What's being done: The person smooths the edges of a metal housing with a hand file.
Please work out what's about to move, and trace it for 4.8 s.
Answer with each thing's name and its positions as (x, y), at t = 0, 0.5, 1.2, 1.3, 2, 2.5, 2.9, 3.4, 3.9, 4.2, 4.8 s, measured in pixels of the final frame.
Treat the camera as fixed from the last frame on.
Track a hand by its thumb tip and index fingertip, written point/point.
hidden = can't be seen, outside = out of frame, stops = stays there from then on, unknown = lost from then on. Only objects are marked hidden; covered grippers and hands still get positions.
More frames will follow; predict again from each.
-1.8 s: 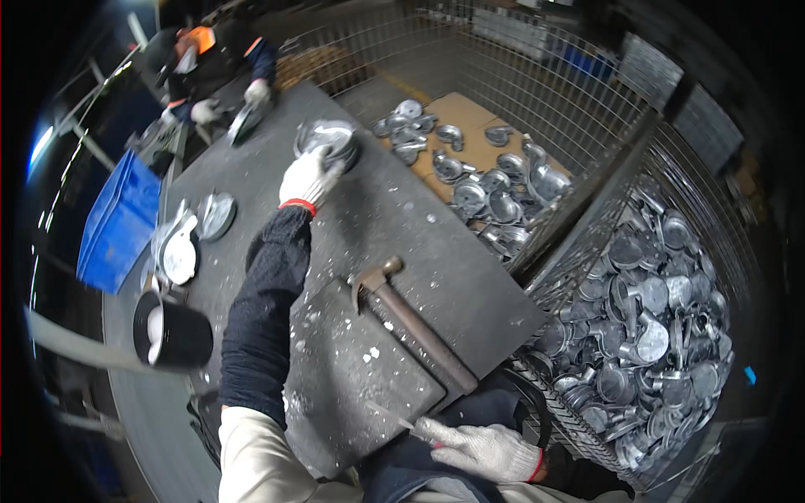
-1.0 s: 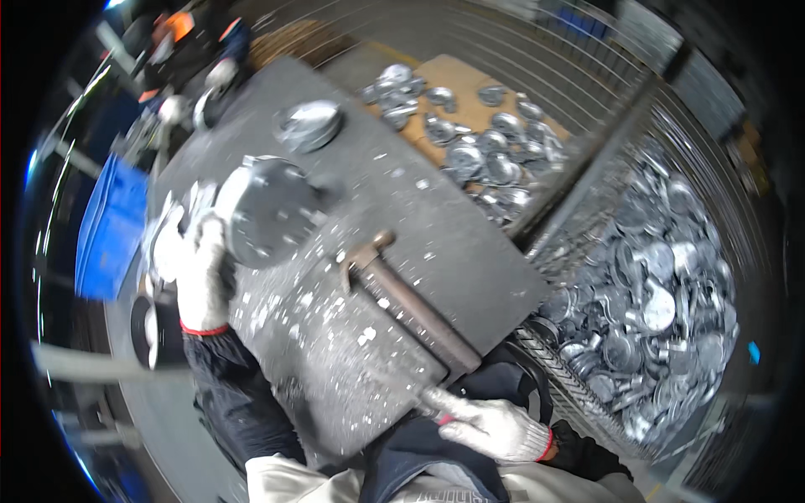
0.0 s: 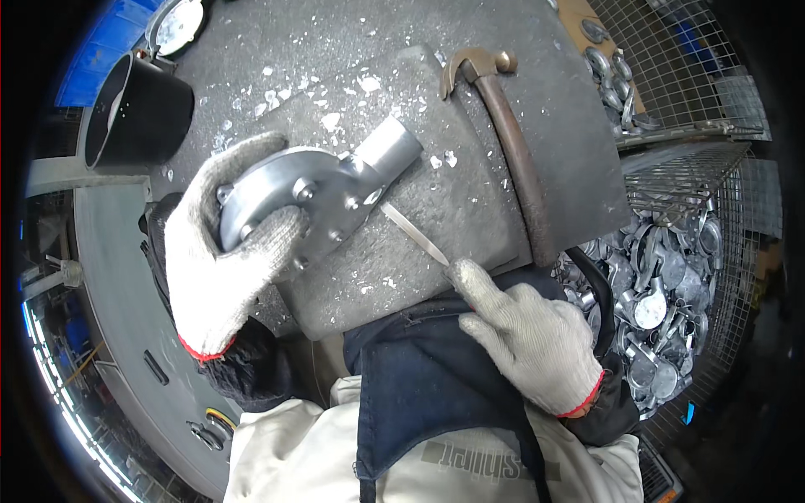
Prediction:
round metal housing with spout: (308, 204) (308, 205) (309, 207) (310, 206) (313, 206) (313, 204) (316, 202) (294, 189) (300, 201) (301, 200) (332, 217)
hand file with red handle: (443, 260) (426, 244) (428, 271) (432, 266) (425, 262) (425, 260) (419, 256) (442, 258) (434, 247) (422, 241) (469, 263)
left hand: (299, 219)/(266, 147) (303, 223)/(269, 147) (308, 226)/(262, 151) (307, 225)/(263, 151) (300, 231)/(268, 153) (302, 230)/(271, 152) (305, 227)/(273, 151) (251, 160)/(266, 130) (262, 166)/(277, 144) (265, 164)/(279, 142) (316, 252)/(297, 200)
right hand: (466, 329)/(460, 269) (452, 316)/(444, 256) (463, 290)/(434, 267) (457, 294)/(436, 264) (449, 320)/(452, 255) (449, 319)/(450, 254) (441, 326)/(440, 262) (451, 315)/(455, 255) (453, 298)/(453, 238) (438, 290)/(438, 230) (483, 320)/(487, 242)

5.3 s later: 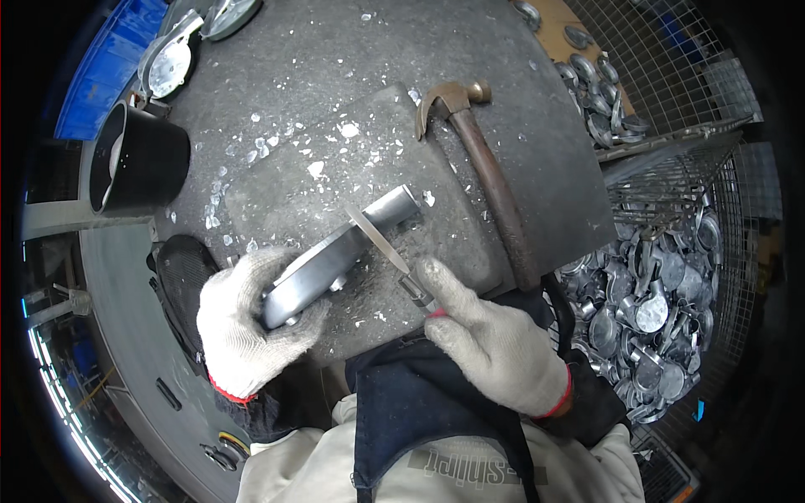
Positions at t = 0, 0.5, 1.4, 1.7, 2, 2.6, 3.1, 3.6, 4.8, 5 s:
round metal housing with spout: (322, 270) (321, 270) (301, 258) (340, 243) (354, 241) (354, 228) (346, 200) (377, 190) (369, 247) (411, 227)
hand file with red handle: (414, 287) (418, 283) (478, 243) (454, 313) (426, 325) (416, 328) (419, 326) (515, 293) (447, 311) (483, 283)
left hand: (318, 302)/(295, 258) (318, 303)/(295, 257) (310, 304)/(277, 251) (344, 288)/(316, 256) (356, 287)/(330, 253) (358, 281)/(332, 242) (356, 257)/(327, 220) (388, 283)/(396, 214) (393, 278)/(348, 240) (416, 261)/(378, 230)
right hand: (437, 329)/(432, 264) (445, 311)/(431, 269) (487, 294)/(498, 235) (489, 353)/(470, 285) (463, 348)/(436, 296) (438, 372)/(431, 305) (445, 374)/(431, 305) (532, 333)/(526, 272) (477, 326)/(445, 274) (496, 318)/(475, 270)

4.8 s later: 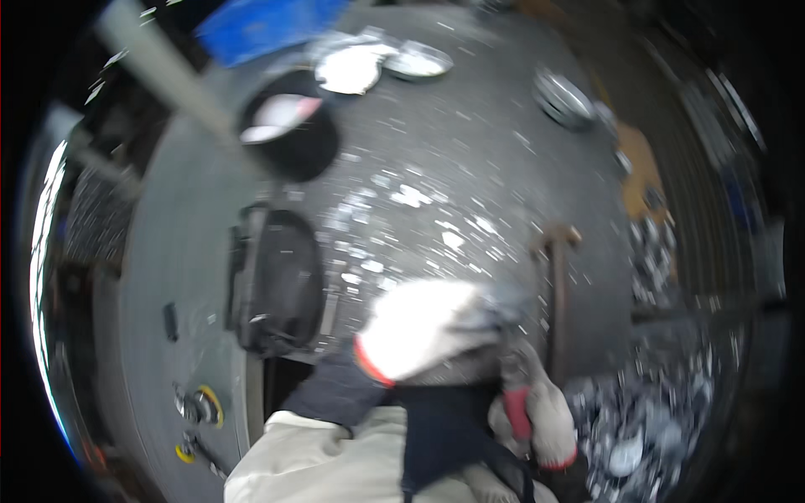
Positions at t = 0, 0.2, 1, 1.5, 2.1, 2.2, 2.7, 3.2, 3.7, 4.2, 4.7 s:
round metal housing with spout: (491, 312) (522, 312) (493, 304) (507, 301) (499, 279) (496, 282) (522, 297) (522, 297) (520, 291) stops
hand file with red handle: (513, 375) (538, 368) (518, 362) (514, 360) (555, 375) (551, 376) (532, 389) (503, 381) (507, 362) (503, 378) (502, 377)
left hand: (495, 338)/(478, 301) (514, 334)/(498, 304) (500, 328)/(481, 309) (509, 331)/(483, 311) (467, 345)/(498, 293) (448, 343)/(480, 298) (479, 339)/(489, 310) (477, 344)/(481, 315) (478, 334)/(478, 312) (479, 330)/(474, 304) (485, 335)/(482, 308)
right hand: (535, 388)/(517, 352) (540, 392)/(532, 359) (517, 397)/(535, 355) (498, 403)/(522, 366) (543, 403)/(569, 370) (541, 404)/(565, 371) (534, 423)/(552, 375) (505, 417)/(514, 371) (504, 394)/(529, 350) (508, 416)/(512, 368) (487, 413)/(518, 363)

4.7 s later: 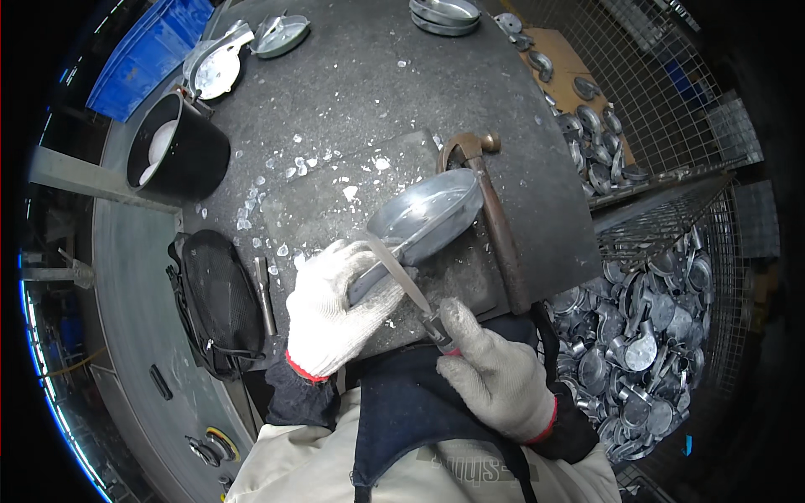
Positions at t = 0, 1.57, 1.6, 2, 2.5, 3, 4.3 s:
round metal housing with spout: (423, 220) (403, 218) (402, 218) (367, 196) (387, 212) (384, 236) (382, 249)
hand file with red handle: (434, 327) (447, 318) (446, 320) (437, 349) (467, 329) (458, 326) (461, 314)
left hand: (399, 285)/(387, 257) (412, 272)/(397, 241) (411, 272)/(397, 240) (397, 263)/(392, 215) (336, 195)/(318, 178) (332, 216)/(334, 184) (340, 233)/(332, 206)
right hand: (435, 370)/(443, 306) (453, 368)/(456, 308) (454, 371)/(451, 315) (464, 393)/(447, 335) (477, 364)/(483, 316) (467, 360)/(469, 313) (469, 343)/(475, 304)

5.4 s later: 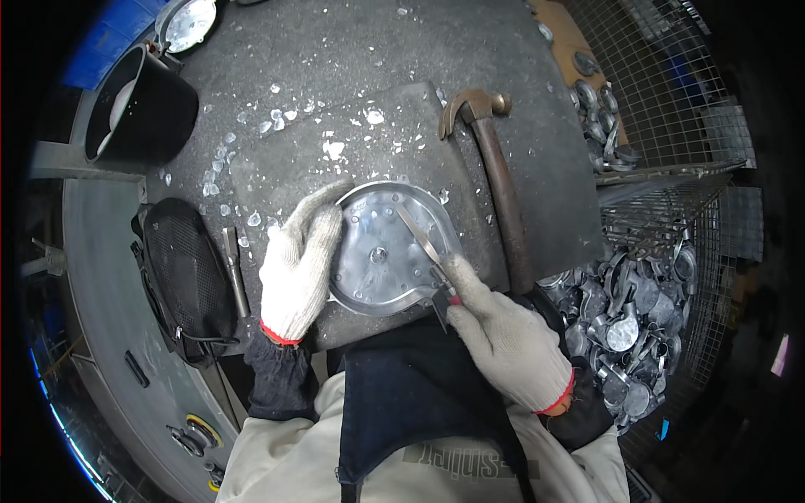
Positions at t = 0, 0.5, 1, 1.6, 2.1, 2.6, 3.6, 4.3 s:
round metal housing with spout: (389, 249) (390, 252) (393, 248) (388, 252) (382, 254) (381, 253) (381, 257) (363, 251)
hand file with red handle: (440, 268) (435, 268) (402, 270) (402, 295) (390, 291) (393, 307) (434, 326) (418, 316)
left hand: (332, 216)/(340, 187) (329, 219)/(343, 192) (334, 221)/(350, 194) (354, 196)/(371, 186) (349, 193)/(362, 187) (350, 193)/(364, 184) (370, 205)/(377, 184) (338, 188)/(342, 173)
right hand: (460, 313)/(461, 257) (454, 311)/(457, 254) (430, 322)/(423, 266) (437, 341)/(420, 285) (421, 338)/(407, 282) (435, 355)/(413, 303) (474, 374)/(452, 328) (462, 372)/(447, 321)

